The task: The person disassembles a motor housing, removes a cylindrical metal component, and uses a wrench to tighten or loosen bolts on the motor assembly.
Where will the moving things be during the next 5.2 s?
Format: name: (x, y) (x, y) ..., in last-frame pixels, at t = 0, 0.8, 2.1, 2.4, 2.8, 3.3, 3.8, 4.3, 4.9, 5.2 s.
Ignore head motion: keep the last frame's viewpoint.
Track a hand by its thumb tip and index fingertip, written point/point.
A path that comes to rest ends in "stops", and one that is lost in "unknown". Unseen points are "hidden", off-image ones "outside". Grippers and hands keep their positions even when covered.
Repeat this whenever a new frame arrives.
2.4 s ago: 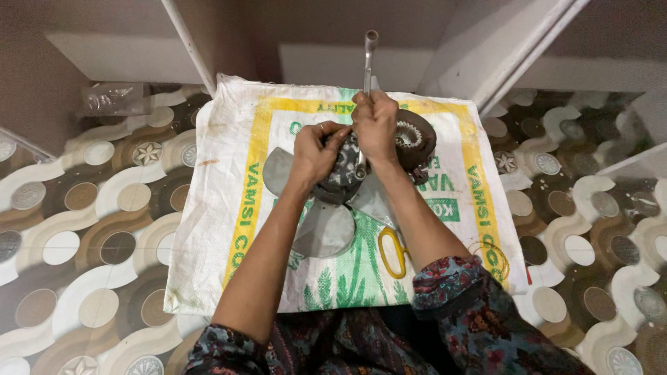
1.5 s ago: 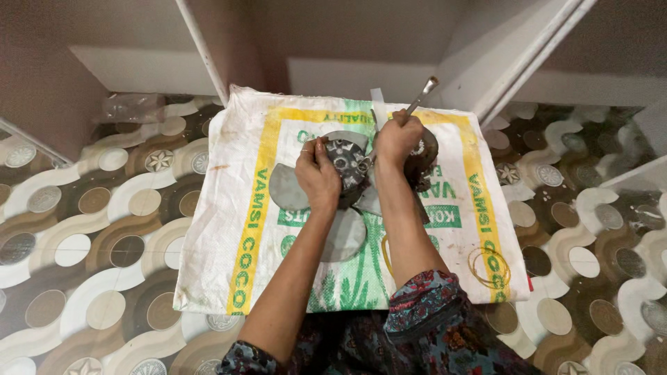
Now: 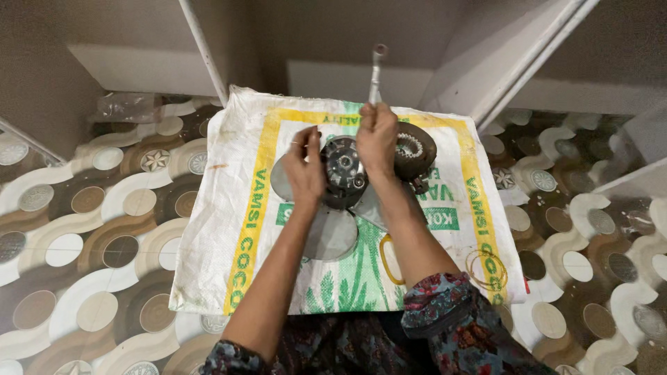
silver ring wrench: (371, 112) (382, 125) (363, 115) (357, 114) (332, 120) (367, 120) (359, 124) (376, 123) (371, 149) (370, 158)
left hand: (316, 136)/(317, 131) (342, 144)/(347, 138) (330, 144)/(338, 135) (325, 145)/(337, 137) (330, 140)/(341, 135) (327, 142)/(330, 139) (340, 159)/(315, 128) (356, 196)/(307, 120) (356, 193)/(291, 122) (355, 195)/(291, 122)
right hand: (368, 102)/(361, 112) (379, 115)/(372, 124) (361, 103)/(360, 116) (356, 103)/(354, 114) (327, 110)/(327, 124) (366, 107)/(361, 120) (357, 118)/(351, 128) (377, 122)/(372, 107) (370, 147)/(363, 132) (369, 159)/(359, 143)

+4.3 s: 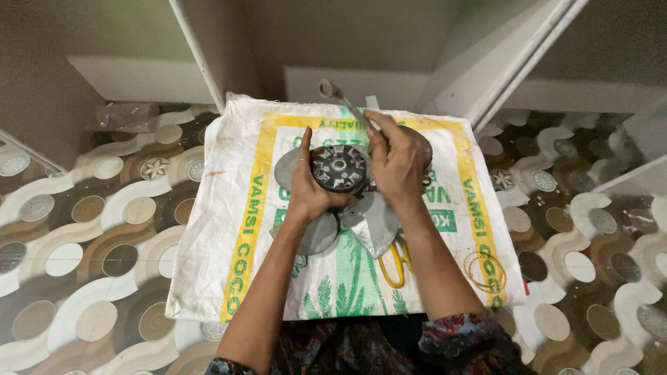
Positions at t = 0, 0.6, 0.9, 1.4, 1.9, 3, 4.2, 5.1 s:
silver ring wrench: (373, 131) (369, 157) (368, 166) (373, 164) (370, 164) (369, 175) (369, 174) (362, 179)
left hand: (355, 203)/(305, 129) (355, 200)/(290, 131) (354, 202)/(290, 131) (350, 203)/(290, 133) (348, 204)/(292, 136) (347, 203)/(290, 139) (349, 198)/(294, 139) (350, 200)/(296, 139)
right hand: (374, 131)/(369, 116) (368, 155)/(361, 140) (368, 167)/(357, 152) (377, 163)/(367, 144) (371, 162)/(362, 146) (373, 179)/(358, 160) (370, 179)/(354, 157) (362, 179)/(347, 158)

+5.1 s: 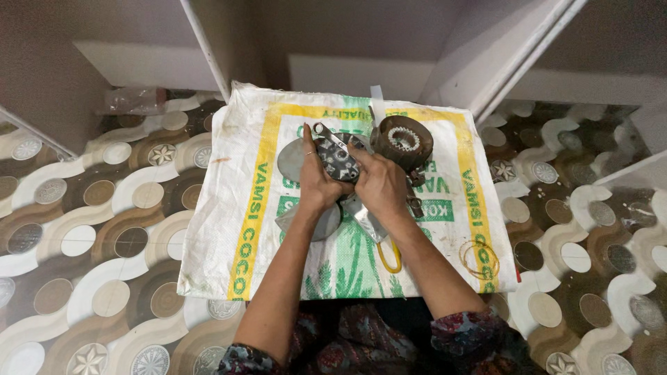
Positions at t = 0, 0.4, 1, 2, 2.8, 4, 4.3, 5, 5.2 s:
silver ring wrench: (366, 166) (366, 166) (369, 162) (371, 158) (376, 157) (378, 153) (378, 154) (376, 162) (387, 159)
left hand: (353, 186)/(300, 125) (353, 184)/(299, 124) (350, 186)/(299, 124) (354, 190)/(298, 129) (355, 189)/(321, 146) (354, 190)/(320, 151) (355, 189)/(320, 150) (354, 189)/(315, 141) (352, 195)/(294, 137)
right hand: (365, 165)/(350, 144) (363, 163)/(350, 144) (363, 161)/(353, 144) (376, 160)/(360, 143) (378, 155)/(361, 140) (381, 159)/(372, 137) (383, 159)/(376, 139) (376, 165)/(368, 149) (386, 161)/(384, 146)

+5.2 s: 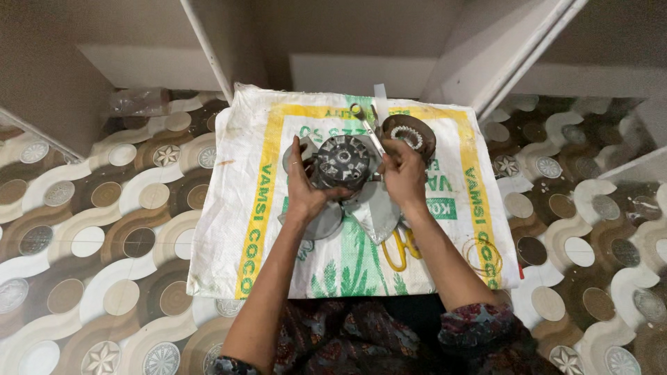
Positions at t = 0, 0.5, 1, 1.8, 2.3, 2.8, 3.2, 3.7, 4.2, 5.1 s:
silver ring wrench: (385, 158) (393, 182) stops
black fan motor with grey blades: (341, 170) (325, 172) (329, 175) stops
left hand: (351, 195)/(293, 139) (348, 187)/(307, 156) (351, 188)/(322, 162) (353, 197)/(312, 153) (319, 141)/(331, 136) (357, 199)/(300, 140) (347, 181)/(322, 160) (349, 183)/(326, 163) (349, 182)/(325, 161) (348, 184)/(321, 159)
right hand: (384, 160)/(382, 145) (313, 182)/(325, 130) (314, 188)/(317, 142) (315, 188)/(320, 139) (325, 192)/(339, 137) (325, 194)/(338, 134) (310, 185)/(332, 138) (312, 183)/(331, 141) (314, 177)/(336, 138) (315, 182)/(335, 141)

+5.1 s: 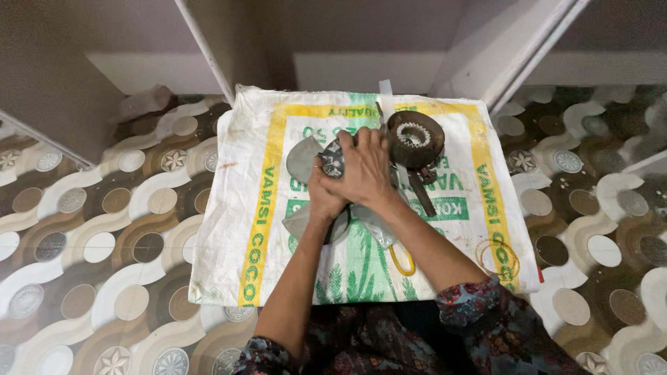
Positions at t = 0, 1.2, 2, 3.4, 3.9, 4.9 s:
silver ring wrench: (402, 181) (402, 181) (401, 178) (390, 149) (391, 141) (409, 136)
left hand: (356, 183)/(330, 158) (350, 174)/(332, 155) (371, 185)/(307, 131) (371, 186)/(333, 142) (378, 182)/(336, 143) (346, 202)/(344, 117)
right hand: (323, 181)/(343, 139) (317, 171)/(335, 132) (385, 194)/(392, 178) (377, 157)/(361, 151) (385, 139)/(377, 139) (425, 104)/(415, 99)

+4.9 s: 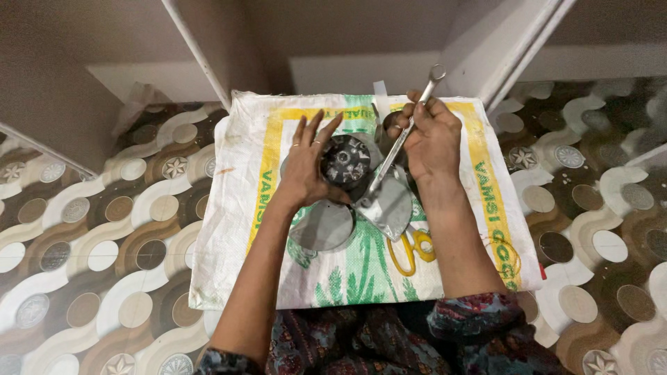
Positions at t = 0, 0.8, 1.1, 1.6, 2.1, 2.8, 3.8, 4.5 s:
silver ring wrench: (402, 136) (398, 110) (421, 100) (392, 110) (393, 123) (391, 122) (371, 109) (361, 139)
left hand: (342, 205)/(337, 119) (362, 161)/(355, 159) (376, 191)/(356, 128) (376, 188)/(359, 138) (363, 185)/(357, 142) (374, 179)/(339, 132) (377, 184)/(339, 134) (366, 201)/(340, 130)
right hand: (419, 104)/(409, 98) (385, 125)/(383, 108) (394, 116)/(391, 113) (378, 121)/(375, 124) (379, 128)/(375, 134) (376, 129)/(373, 134) (364, 107)/(355, 121) (358, 147)/(355, 144)

